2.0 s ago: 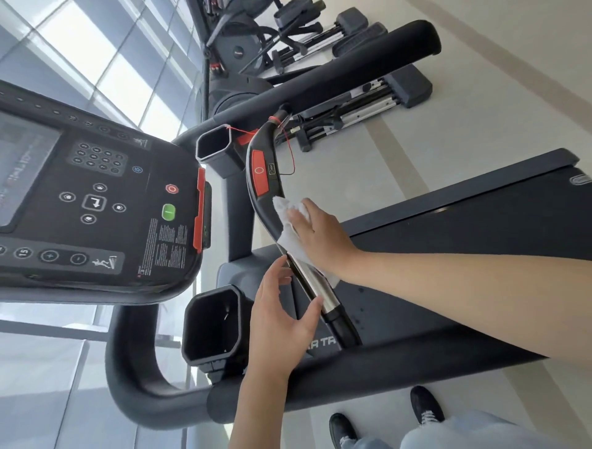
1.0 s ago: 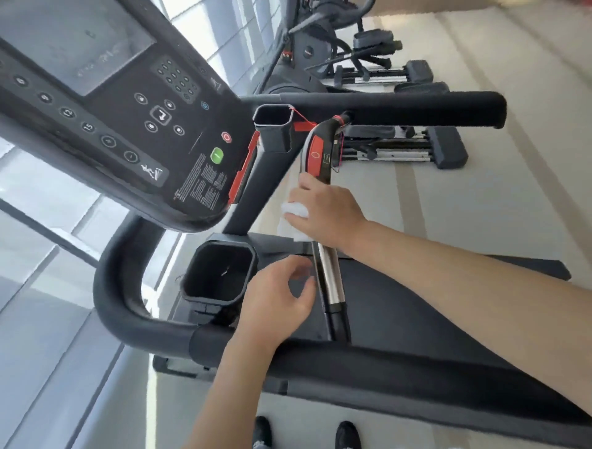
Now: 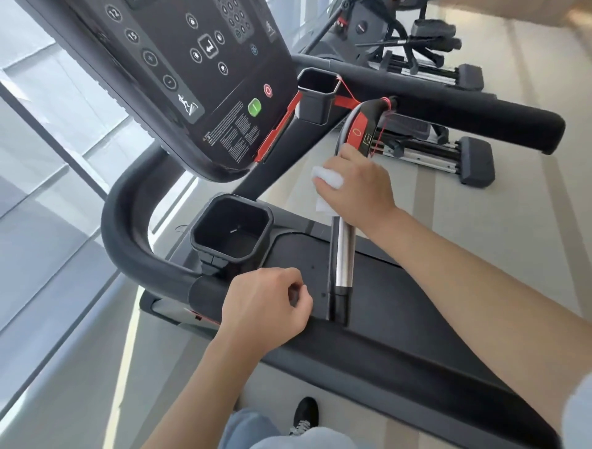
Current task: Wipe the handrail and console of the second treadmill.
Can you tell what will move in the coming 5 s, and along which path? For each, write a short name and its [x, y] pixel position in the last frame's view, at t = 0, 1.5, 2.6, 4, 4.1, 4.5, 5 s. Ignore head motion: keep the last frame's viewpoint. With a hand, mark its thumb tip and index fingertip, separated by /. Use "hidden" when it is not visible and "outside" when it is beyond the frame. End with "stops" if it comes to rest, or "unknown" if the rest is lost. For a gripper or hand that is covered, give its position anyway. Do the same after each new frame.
white cleaning wipe: [327, 185] [345, 160] [357, 260] [335, 198] [334, 226] [334, 278] [338, 290]
left hand: [301, 287]/[294, 298] [342, 279]/[345, 242] [343, 280]/[343, 244] [339, 278]/[340, 260] [336, 281]/[338, 269] [338, 310]/[327, 322] [302, 337]/[322, 325]
right hand: [321, 174]/[330, 178] [352, 147]/[358, 158] [365, 239]/[364, 257] [327, 197]/[338, 188] [325, 227]/[336, 216] [325, 279]/[333, 284] [333, 291]/[345, 306]

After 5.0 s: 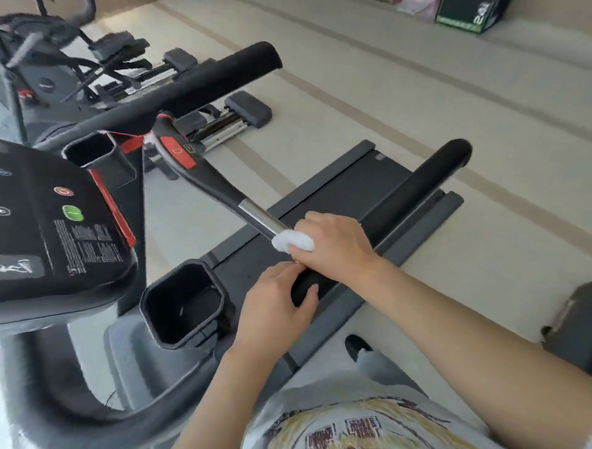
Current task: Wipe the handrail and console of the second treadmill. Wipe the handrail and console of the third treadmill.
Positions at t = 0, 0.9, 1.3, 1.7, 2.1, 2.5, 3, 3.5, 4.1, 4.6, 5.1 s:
white cleaning wipe: [293, 242] [421, 345] [567, 398] outside outside outside outside outside outside outside outside
left hand: [312, 284]/[311, 266] [367, 321]/[370, 300] [482, 354]/[484, 324] outside outside outside outside outside outside outside outside
right hand: [292, 245]/[307, 244] [425, 348]/[441, 363] [564, 395]/[583, 421] outside outside outside outside outside outside outside outside

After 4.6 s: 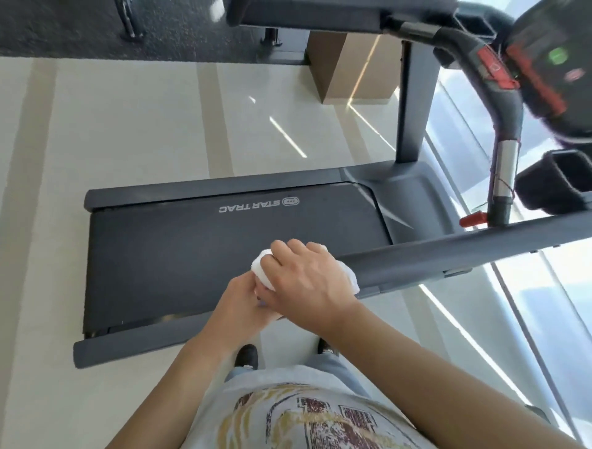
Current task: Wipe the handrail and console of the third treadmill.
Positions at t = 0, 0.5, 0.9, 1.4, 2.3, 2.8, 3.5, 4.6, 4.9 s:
white cleaning wipe: [278, 266] [349, 245] [304, 275] [403, 249] [354, 254] [432, 235] [444, 232] [421, 271] [360, 297]
left hand: [278, 302]/[274, 299] [320, 306]/[311, 242] [315, 301]/[316, 262] [365, 259]/[362, 248] [331, 251]/[339, 261] [313, 251]/[319, 271] [371, 251]/[364, 262] [395, 257]/[393, 258] [391, 257]/[368, 254]
right hand: [271, 272]/[283, 277] [347, 235]/[362, 251] [300, 273]/[316, 273] [407, 236]/[417, 253] [351, 240]/[368, 263] [427, 223]/[444, 238] [439, 218]/[457, 235] [424, 270]/[427, 277] [363, 297]/[362, 291]

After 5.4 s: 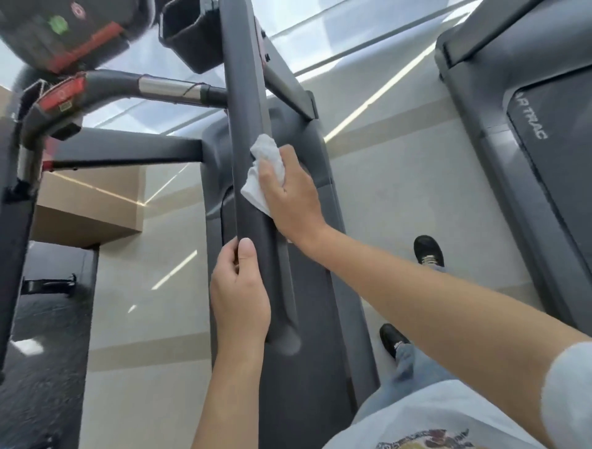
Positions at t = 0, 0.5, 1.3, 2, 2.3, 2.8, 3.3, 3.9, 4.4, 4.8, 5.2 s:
white cleaning wipe: [264, 174] [258, 183] [243, 139] [224, 115] [224, 98] [223, 116] [227, 82] [221, 82] [221, 35] [222, 94] [220, 20]
left hand: [243, 238]/[242, 254] [238, 238]/[236, 229] [230, 176]/[232, 173] [230, 135]/[238, 150] [240, 131]/[233, 144] [224, 139]/[229, 149] [217, 114]/[240, 132] [218, 124]/[234, 137] [222, 123]/[227, 130] [222, 121]/[236, 131] [225, 120]/[232, 131]
right hand: [266, 162]/[274, 174] [254, 169]/[266, 175] [233, 143]/[245, 135] [207, 111]/[229, 109] [210, 101]/[229, 96] [204, 116]/[228, 106] [209, 81]/[227, 76] [199, 81]/[213, 80] [203, 34]/[221, 29] [207, 106]/[224, 99] [204, 17]/[222, 13]

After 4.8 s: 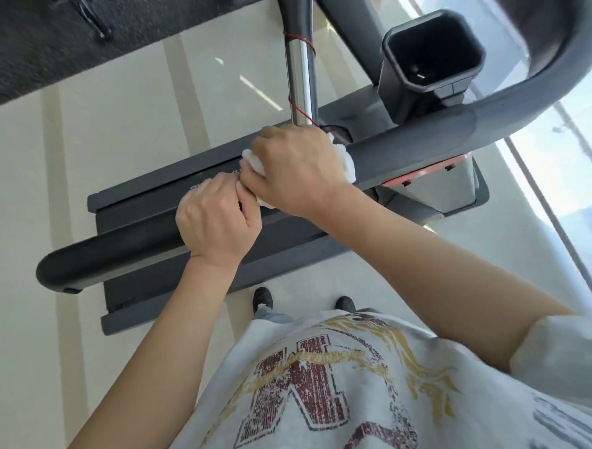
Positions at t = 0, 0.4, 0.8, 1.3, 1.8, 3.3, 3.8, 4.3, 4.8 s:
white cleaning wipe: [278, 167] [398, 129] [311, 169] [460, 115] [375, 177] [403, 127] [488, 97] [343, 140] [321, 149]
left hand: [233, 181]/[236, 195] [236, 183]/[245, 186] [256, 183]/[267, 174] [344, 174]/[355, 150] [334, 169]/[358, 148] [370, 160]/[374, 153] [360, 169]/[371, 141] [272, 198]/[275, 165] [234, 208]/[234, 194]
right hand: [246, 158]/[274, 171] [390, 107]/[414, 128] [301, 164]/[323, 167] [462, 104]/[480, 113] [372, 169]/[385, 175] [392, 133]/[398, 142] [499, 71]/[498, 113] [336, 132]/[355, 155] [311, 142]/[331, 163]

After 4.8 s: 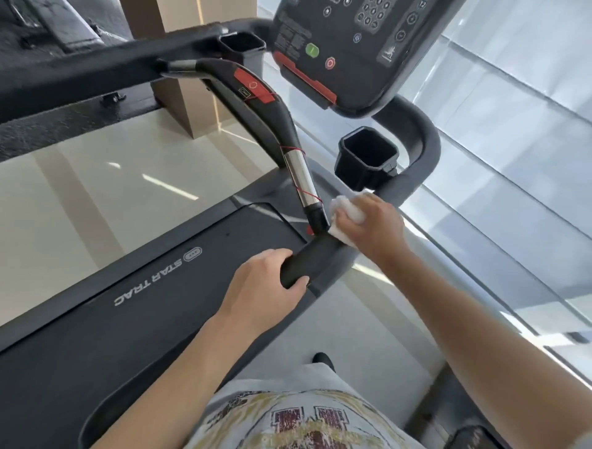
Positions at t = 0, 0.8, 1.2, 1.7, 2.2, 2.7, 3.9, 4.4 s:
white cleaning wipe: [346, 215] [363, 196] [319, 237] [346, 190] [302, 179] [298, 173] [284, 145] [314, 197]
left hand: [303, 275]/[293, 265] [301, 281]/[291, 257] [325, 260]/[313, 252] [316, 206]/[311, 198] [281, 181]/[286, 174] [283, 184]/[284, 174] [287, 181]/[279, 161] [278, 180]/[280, 166]
right hand: [338, 212]/[355, 222] [361, 195]/[377, 209] [314, 239]/[331, 241] [340, 185]/[343, 185] [296, 181]/[294, 167] [292, 176]/[295, 166] [277, 142]/[284, 136] [310, 200]/[305, 189]

